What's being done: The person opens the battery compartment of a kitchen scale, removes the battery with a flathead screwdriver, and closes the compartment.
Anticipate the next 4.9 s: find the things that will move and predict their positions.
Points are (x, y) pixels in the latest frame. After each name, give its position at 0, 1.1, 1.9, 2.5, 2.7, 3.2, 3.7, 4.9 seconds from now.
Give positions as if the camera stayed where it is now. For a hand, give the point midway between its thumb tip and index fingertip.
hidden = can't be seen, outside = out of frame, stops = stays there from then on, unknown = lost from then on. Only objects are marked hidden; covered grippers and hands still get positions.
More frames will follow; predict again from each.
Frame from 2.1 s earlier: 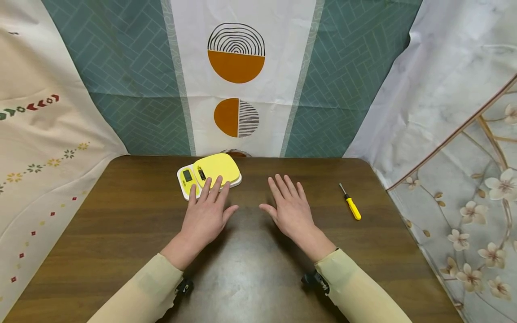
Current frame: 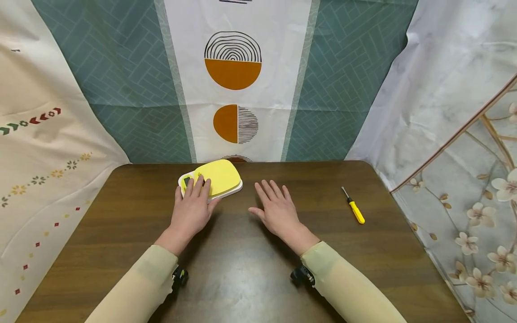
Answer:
yellow and white kitchen scale: (211, 181) (211, 181) (211, 181) (211, 182) (211, 182) (211, 183) (213, 185) (221, 196)
left hand: (210, 190) (202, 180) (199, 176) unknown

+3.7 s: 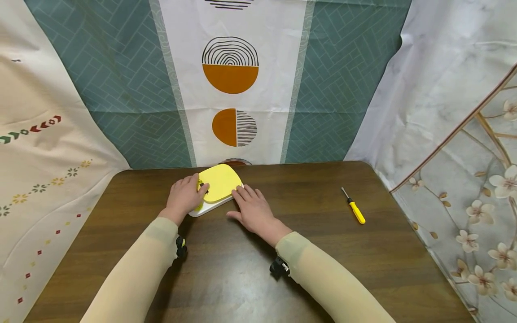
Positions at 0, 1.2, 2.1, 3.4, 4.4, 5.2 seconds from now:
yellow and white kitchen scale: (212, 188) (221, 199) (233, 207) (244, 215) (252, 218) (252, 217)
left hand: (199, 179) (205, 195) (213, 207) (229, 211) (236, 215) (238, 212)
right hand: (227, 202) (239, 207) (251, 210) (261, 214) (268, 211) (267, 216)

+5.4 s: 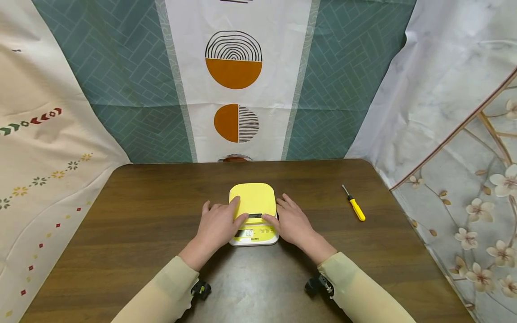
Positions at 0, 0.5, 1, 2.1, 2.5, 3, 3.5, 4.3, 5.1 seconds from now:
yellow and white kitchen scale: (254, 214) (254, 214) (257, 208) (260, 193) (261, 189) (261, 186) (264, 185) (262, 191) (264, 196)
left hand: (240, 208) (241, 208) (241, 203) (234, 189) (235, 185) (238, 183) (241, 184) (238, 191) (241, 205)
right hand: (265, 212) (266, 213) (271, 205) (277, 192) (280, 190) (281, 187) (283, 187) (284, 189) (284, 195)

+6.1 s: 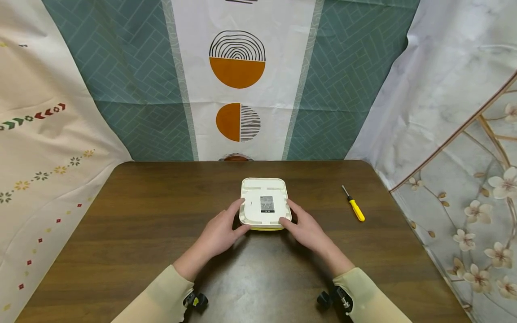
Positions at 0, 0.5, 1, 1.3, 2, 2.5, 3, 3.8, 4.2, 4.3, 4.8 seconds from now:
yellow and white kitchen scale: (264, 204) (265, 205) (264, 205) (264, 205) (262, 208) (263, 215) (264, 214) (263, 212) (263, 209) stops
right hand: (281, 209) (278, 212) (279, 216) (279, 215) (281, 217) (283, 217) (288, 215) (283, 223) (284, 215) (284, 213) (284, 206)

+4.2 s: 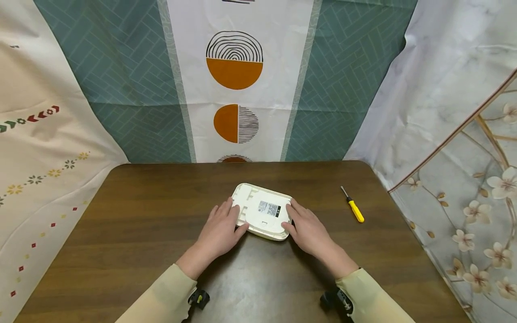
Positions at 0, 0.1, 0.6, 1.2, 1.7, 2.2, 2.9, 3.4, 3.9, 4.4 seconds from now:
right hand: (283, 217) (283, 215) (283, 208) (281, 206) (280, 203) (280, 204) (286, 206) (299, 205) (317, 203) (331, 204)

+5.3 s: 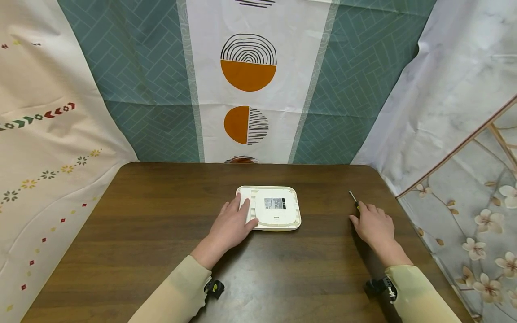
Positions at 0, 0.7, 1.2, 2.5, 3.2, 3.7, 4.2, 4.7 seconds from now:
yellow-handled screwdriver: (361, 210) (359, 213) (348, 208) (314, 204) (302, 214) (295, 224) (294, 227) (293, 229)
right hand: (355, 211) (357, 211) (346, 207) (317, 205) (300, 216) (294, 226) (292, 230) (291, 233)

